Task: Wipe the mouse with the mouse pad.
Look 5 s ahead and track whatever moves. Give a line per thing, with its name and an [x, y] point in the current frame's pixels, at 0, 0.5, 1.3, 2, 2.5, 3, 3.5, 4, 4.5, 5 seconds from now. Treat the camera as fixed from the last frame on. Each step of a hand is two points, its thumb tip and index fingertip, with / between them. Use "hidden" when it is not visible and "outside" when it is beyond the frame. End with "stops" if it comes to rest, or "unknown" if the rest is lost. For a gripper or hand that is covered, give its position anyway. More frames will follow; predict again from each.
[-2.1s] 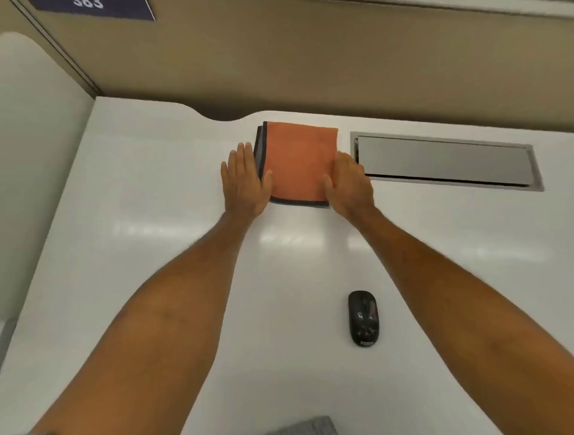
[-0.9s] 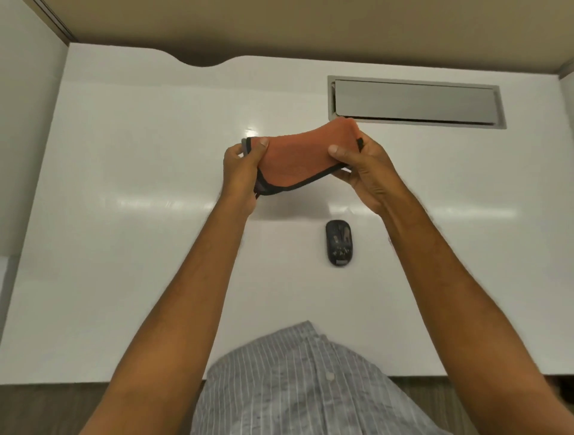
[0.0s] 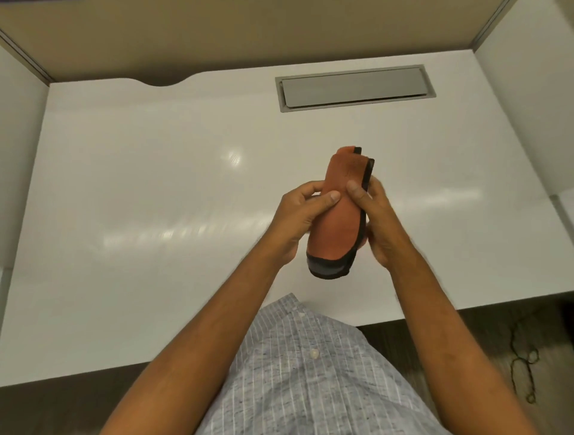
orange mouse pad with black trim: [339, 213] [341, 230] [330, 228] [328, 247] [323, 250] [321, 225] [315, 259] [316, 240] [316, 240] [321, 265]
left hand: [338, 192]/[339, 187] [298, 221]/[281, 199] [308, 232]/[290, 197] stops
right hand: [347, 184]/[346, 178] [335, 205]/[347, 187] [313, 209]/[311, 182] [321, 241]/[311, 209] [317, 241]/[318, 209] [309, 203]/[302, 182] [313, 255]/[306, 223] [313, 221]/[307, 193] [312, 224]/[309, 192] [315, 252]/[312, 224]

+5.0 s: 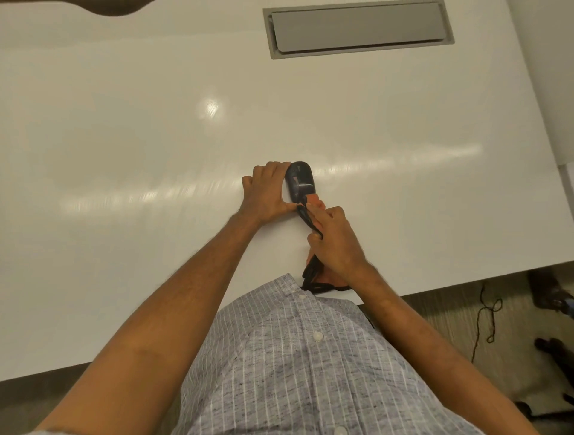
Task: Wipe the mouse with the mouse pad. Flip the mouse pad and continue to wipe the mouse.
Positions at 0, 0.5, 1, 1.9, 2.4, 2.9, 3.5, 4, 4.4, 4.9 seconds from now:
orange mouse pad with black trim: [321, 247] [322, 221] [276, 220] [278, 195] [275, 206] [274, 219] [276, 180] [281, 210] [282, 239] [275, 237]
left hand: [304, 205]/[286, 165] [290, 187]/[272, 165] [276, 192]/[274, 200] [295, 188]/[284, 170] [296, 206]/[291, 185] [297, 219]/[296, 199] [295, 158]/[300, 156] [290, 201]/[286, 175] [303, 232]/[304, 212] [278, 218]/[285, 206]
right hand: [315, 232]/[311, 201] [329, 204]/[323, 192] [295, 196]/[288, 193] [306, 199]/[307, 169] stops

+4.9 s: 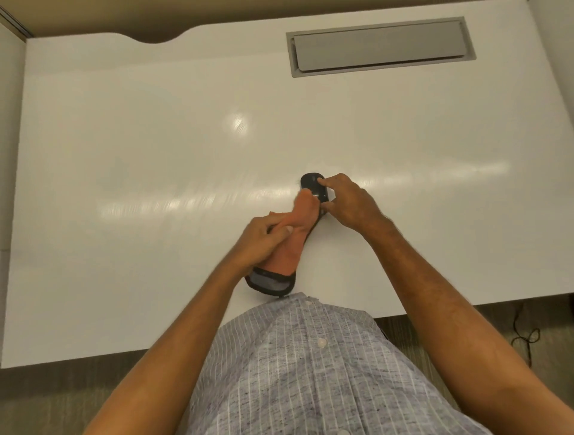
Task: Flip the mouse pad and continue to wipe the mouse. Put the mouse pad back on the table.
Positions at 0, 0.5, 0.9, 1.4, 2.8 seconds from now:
orange mouse pad with black trim: [287, 244] [261, 203] [268, 190] [270, 169] [233, 56]
left hand: [291, 226]/[299, 214] [247, 187]/[255, 175] [260, 180]/[266, 165] [250, 156]/[260, 146] [213, 60]/[194, 46]
right hand: [322, 206]/[322, 181] [295, 175]/[293, 173] [264, 184]/[273, 167] [263, 147]/[272, 142] [254, 53]/[265, 39]

